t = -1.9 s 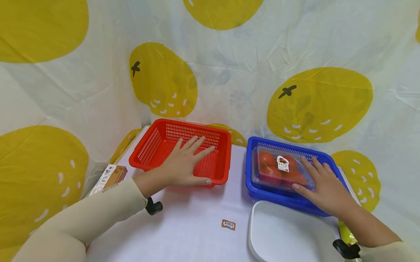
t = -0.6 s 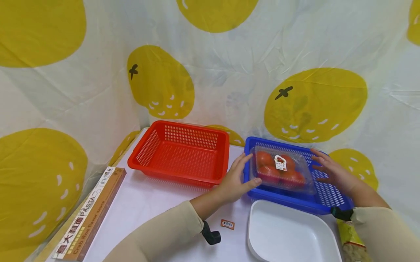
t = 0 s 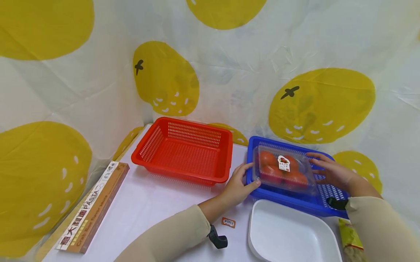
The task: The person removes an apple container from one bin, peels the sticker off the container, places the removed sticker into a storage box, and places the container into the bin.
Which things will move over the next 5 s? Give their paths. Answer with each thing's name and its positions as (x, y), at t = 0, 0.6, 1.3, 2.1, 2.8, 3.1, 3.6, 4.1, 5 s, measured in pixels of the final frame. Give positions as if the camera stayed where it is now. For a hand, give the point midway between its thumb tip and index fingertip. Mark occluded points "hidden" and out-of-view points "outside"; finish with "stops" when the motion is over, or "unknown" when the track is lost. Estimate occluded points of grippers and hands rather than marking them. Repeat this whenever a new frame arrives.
clear plastic container of red fruit: (284, 169) (284, 170) (285, 170) (300, 162) (312, 169) (306, 173) (279, 180) (255, 181) (207, 194)
white sticker with apple picture: (283, 164) (283, 164) (283, 164) (299, 154) (310, 159) (305, 162) (278, 171) (255, 172) (208, 185)
left hand: (261, 172) (261, 174) (262, 174) (261, 173) (264, 164) (246, 163) (223, 165) (203, 170) (180, 170)
right hand: (315, 157) (310, 159) (309, 161) (330, 154) (347, 158) (344, 164) (318, 172) (295, 172) (247, 180)

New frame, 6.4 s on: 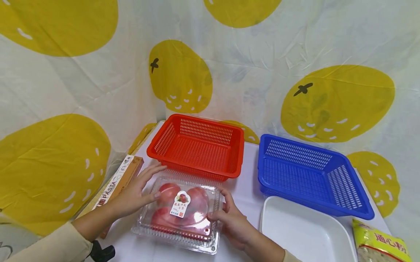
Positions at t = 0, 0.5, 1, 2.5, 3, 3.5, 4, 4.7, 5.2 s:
white sticker with apple picture: (180, 205) (178, 208) (179, 209) (179, 209) (181, 210) (181, 211) (221, 211) (293, 232) (290, 234)
left hand: (168, 181) (169, 184) (171, 184) (171, 188) stops
right hand: (215, 202) (214, 206) (214, 191) (183, 202) (186, 200) (191, 203) (230, 195) (302, 220) (301, 230)

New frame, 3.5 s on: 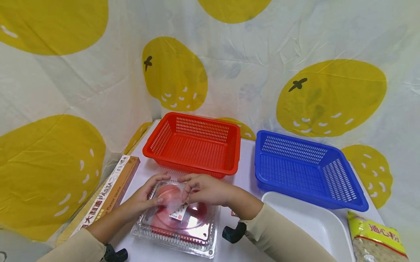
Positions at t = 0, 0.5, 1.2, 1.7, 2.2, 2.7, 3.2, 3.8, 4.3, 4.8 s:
white sticker with apple picture: (179, 210) (219, 209) (290, 226) (287, 229) stops
left hand: (170, 188) (170, 188) (170, 188) (170, 189) (170, 188) (168, 182) (155, 164) (145, 142) (153, 142) (158, 147)
right hand: (189, 202) (227, 193) (299, 215) (298, 224) (292, 226) (288, 215) (264, 193) (240, 191) (225, 197) (215, 200)

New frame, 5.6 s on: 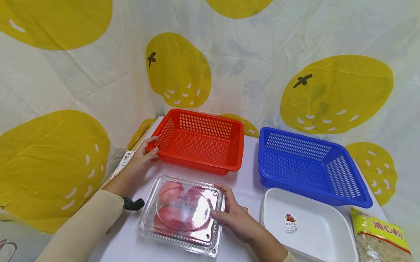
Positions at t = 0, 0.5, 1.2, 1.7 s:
clear plastic container of red fruit: (182, 212) (188, 207) (212, 154) hidden
right hand: (216, 200) (224, 196) (252, 140) unknown

